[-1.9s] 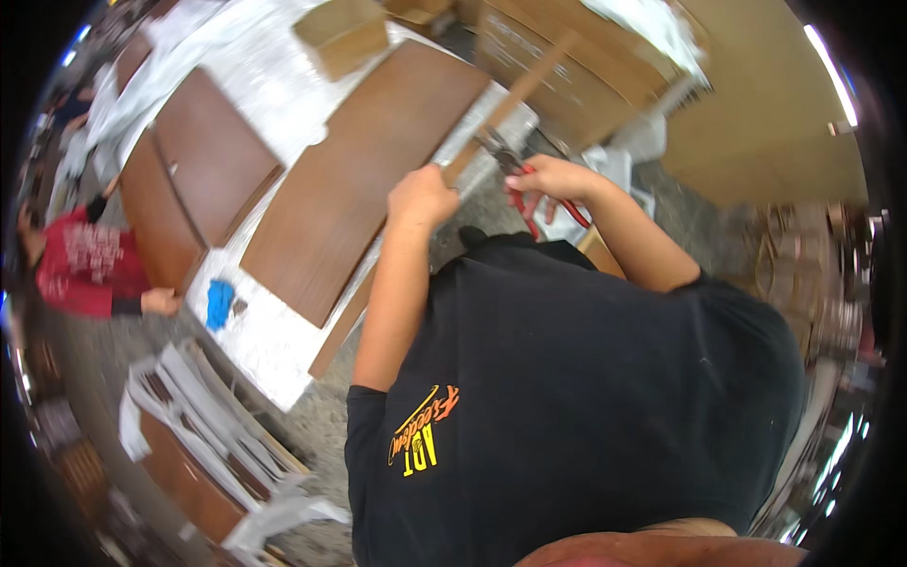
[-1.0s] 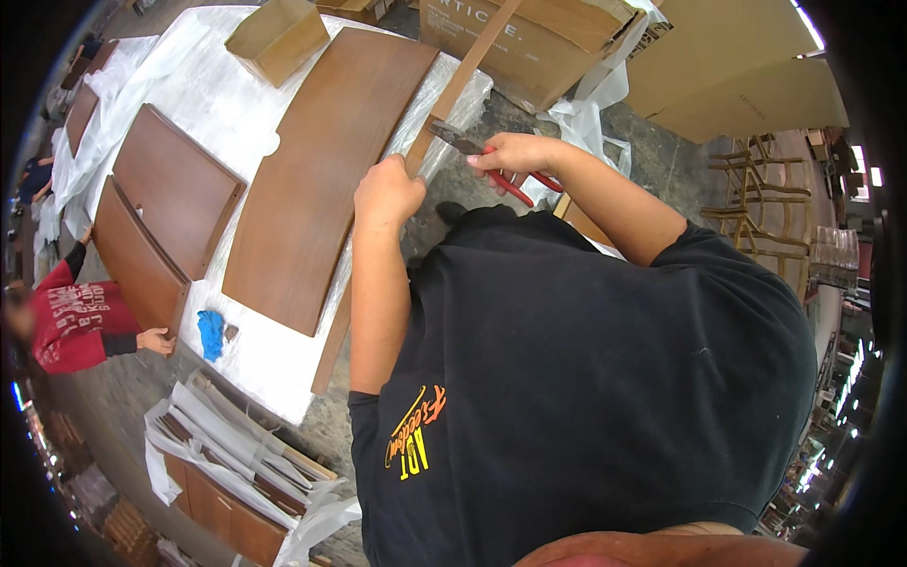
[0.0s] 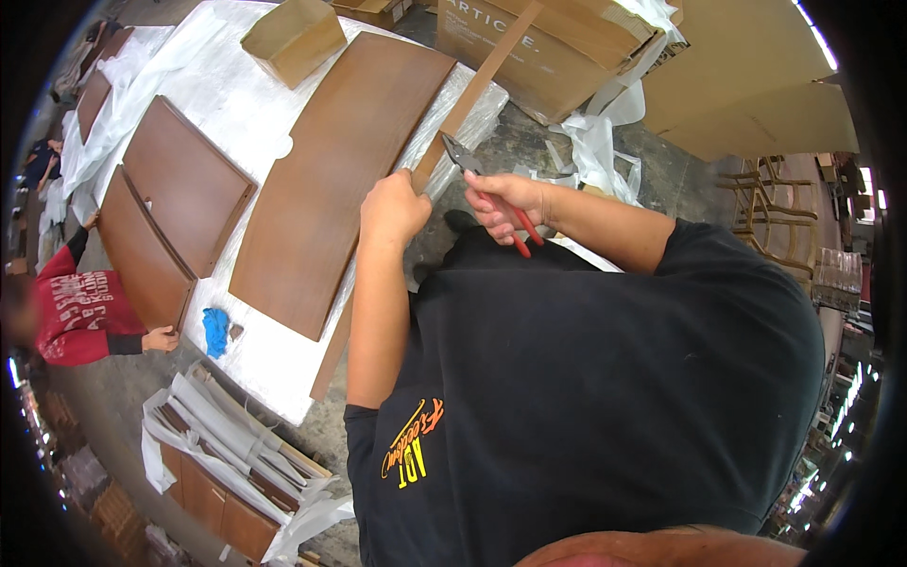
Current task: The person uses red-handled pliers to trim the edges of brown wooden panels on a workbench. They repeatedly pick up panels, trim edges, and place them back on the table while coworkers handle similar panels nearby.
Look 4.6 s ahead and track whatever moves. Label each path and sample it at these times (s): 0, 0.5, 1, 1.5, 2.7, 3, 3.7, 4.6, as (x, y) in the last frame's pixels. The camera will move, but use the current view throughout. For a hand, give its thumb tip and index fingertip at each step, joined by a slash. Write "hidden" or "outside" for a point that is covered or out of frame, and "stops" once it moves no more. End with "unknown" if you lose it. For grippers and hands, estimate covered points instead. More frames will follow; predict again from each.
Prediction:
red-handled pliers: (482, 184) (508, 149) outside outside (467, 140) stops
long thin wooden strip: (414, 184) (413, 192) (406, 188) (392, 162) hidden hidden hidden hidden
stacked brown notched wooden panels: (333, 177) (333, 177) (333, 177) (333, 177) (357, 161) (365, 180) (345, 178) (347, 184)
left hand: (417, 199)/(408, 187) (421, 198)/(406, 188) (415, 203)/(400, 185) (382, 204)/(366, 191) (250, 225)/(242, 226) (294, 313)/(300, 342) (275, 313)/(296, 341) (286, 320)/(305, 348)
right hand: (468, 171)/(491, 207) (500, 139)/(526, 189) outside/(325, 18) outside (476, 99)/(479, 86) (441, 62)/(459, 52) (406, 63)/(424, 54) (406, 66)/(425, 58)

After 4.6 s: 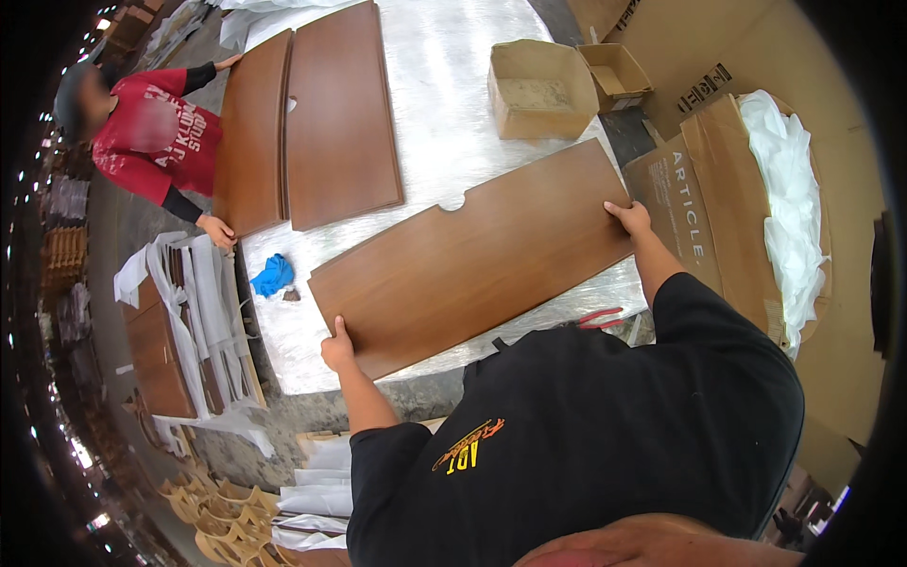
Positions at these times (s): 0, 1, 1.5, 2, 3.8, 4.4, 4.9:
stacked brown notched wooden panels: (478, 258) (441, 255) (441, 255) (441, 255) (441, 255) (441, 255) (462, 253)
left hand: (341, 316)/(339, 344) outside/(694, 555) outside outside outside (406, 390)/(409, 387) (395, 343)/(404, 344)

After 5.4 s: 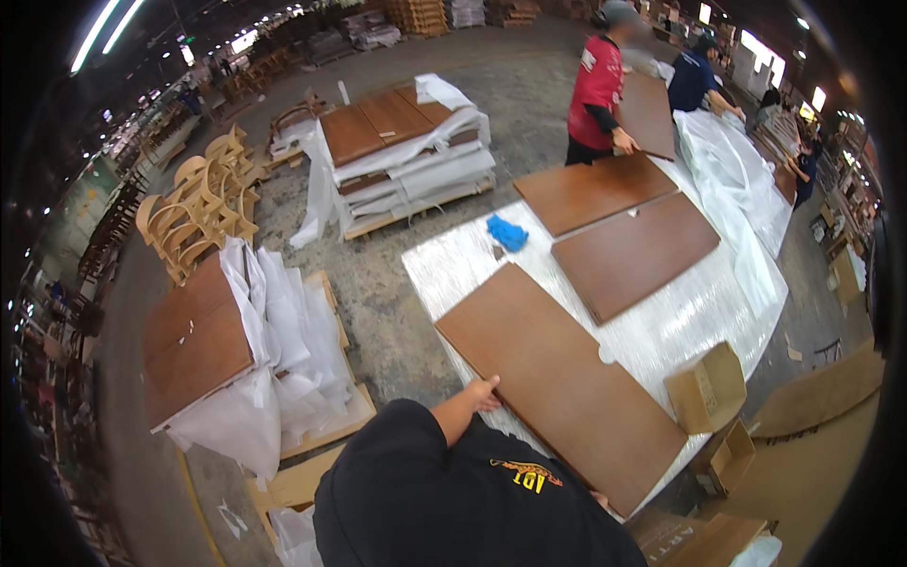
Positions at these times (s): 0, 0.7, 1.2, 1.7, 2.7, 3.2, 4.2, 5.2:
left hand: (499, 375)/(495, 388) (499, 384)/(491, 402) (482, 325)/(474, 330) (469, 318)/(451, 310) (466, 317)/(452, 309) (466, 314)/(454, 307) (450, 315)/(439, 317) (452, 310)/(445, 310)
right hand: (592, 492)/(589, 490) (600, 482)/(590, 491) (597, 492)/(583, 498) (595, 492)/(588, 491) (598, 490)/(590, 490) (605, 494)/(615, 516) (618, 501)/(621, 510) (620, 497)/(623, 508)

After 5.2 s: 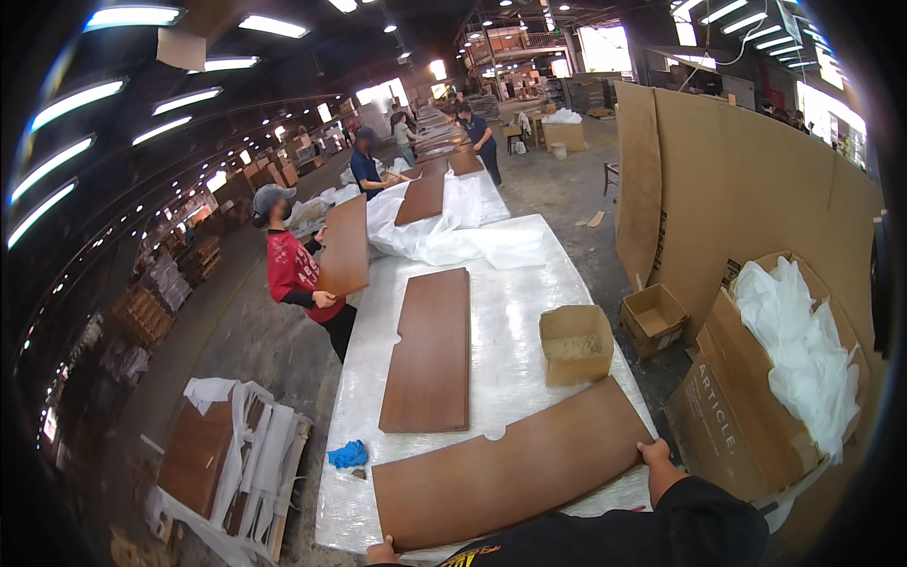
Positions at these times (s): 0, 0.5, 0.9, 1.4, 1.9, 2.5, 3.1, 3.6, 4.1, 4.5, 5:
left hand: (388, 534)/(385, 539) (392, 537)/(398, 548) (435, 522)/(411, 510) (471, 517)/(457, 502) (468, 519)/(454, 502) (469, 519)/(455, 503) (469, 519)/(455, 503) (469, 519)/(455, 503) (467, 520)/(452, 504) (469, 518)/(454, 503) (406, 533)/(389, 539)
right hand: (638, 445)/(652, 441) (637, 447)/(655, 441) (610, 468)/(629, 441) (590, 480)/(603, 455) (588, 481)/(602, 456) (591, 479)/(604, 456) (595, 478)/(605, 455) (594, 479)/(606, 454) (591, 480)/(604, 457) (593, 478)/(607, 456) (648, 428)/(664, 423)

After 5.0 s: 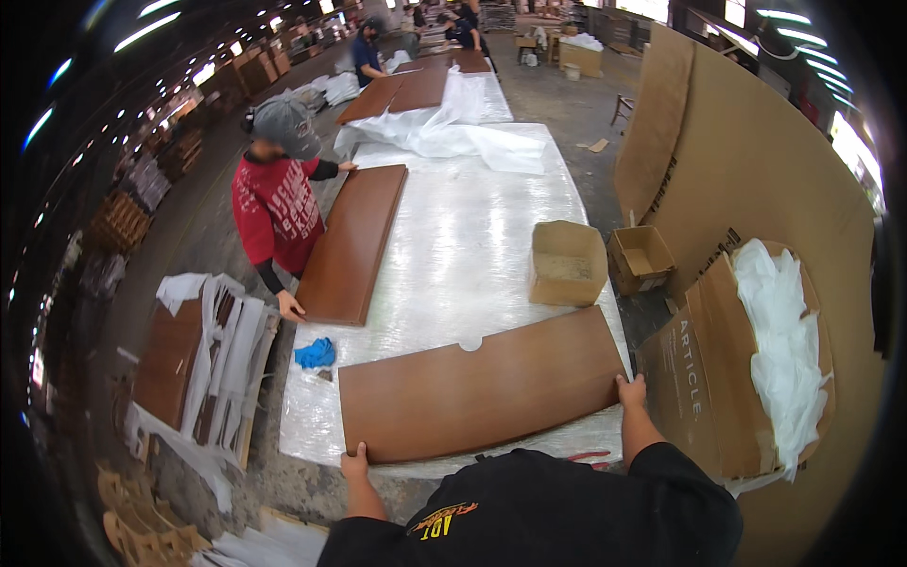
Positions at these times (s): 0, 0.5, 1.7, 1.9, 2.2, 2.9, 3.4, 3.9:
stacked brown notched wooden panels: (485, 394) (478, 395) (408, 432) (414, 429) (415, 414) (417, 326) (409, 276) (404, 255)
left hand: (360, 446)/(342, 451) (367, 458)/(363, 462) (347, 530)/(360, 536) (335, 517)/(348, 521) (341, 517)/(358, 521) (385, 440)/(404, 440) (394, 362)/(410, 375) (391, 313)/(405, 329)
right hand: (619, 377)/(637, 376) (608, 368)/(616, 370) (514, 338)/(523, 341) (506, 365)/(516, 367) (500, 358)/(504, 359) (458, 308)/(465, 307) (443, 245)/(450, 247) (434, 219)/(440, 223)

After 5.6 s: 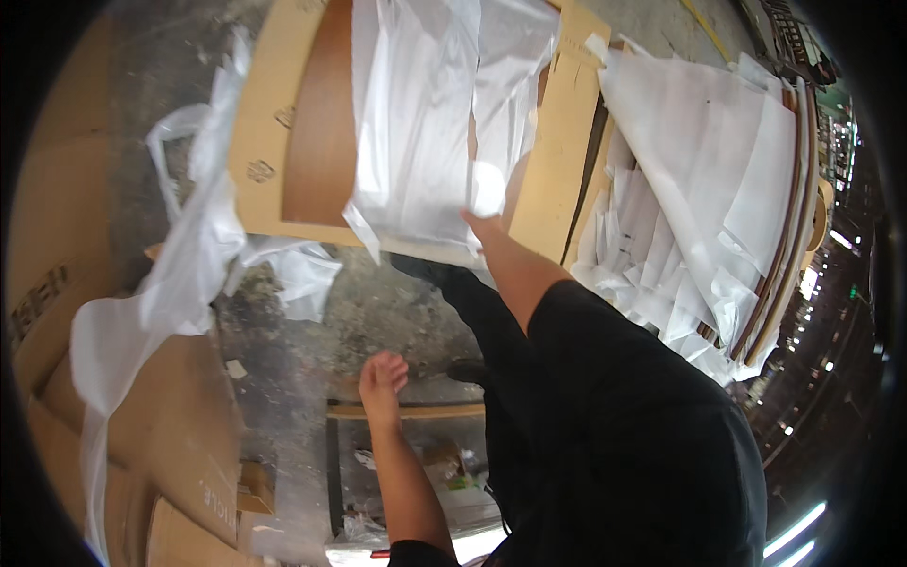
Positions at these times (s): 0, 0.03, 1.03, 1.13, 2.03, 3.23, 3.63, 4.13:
white foam wrapping sheet: (439, 120) (440, 131) (401, 122) (368, 119) (411, 520) hidden hidden hidden
left hand: (380, 358)/(388, 355) (382, 345)/(390, 344) (367, 234)/(380, 237) (339, 232)/(361, 227) (385, 486)/(351, 445) (153, 472)/(156, 466) unknown
right hand: (459, 213)/(489, 215) (458, 208)/(490, 211) (371, 158)/(383, 157) (338, 188)/(346, 187) (383, 524)/(368, 509) (512, 364)/(517, 352) (517, 361)/(522, 355) (516, 369)/(511, 367)

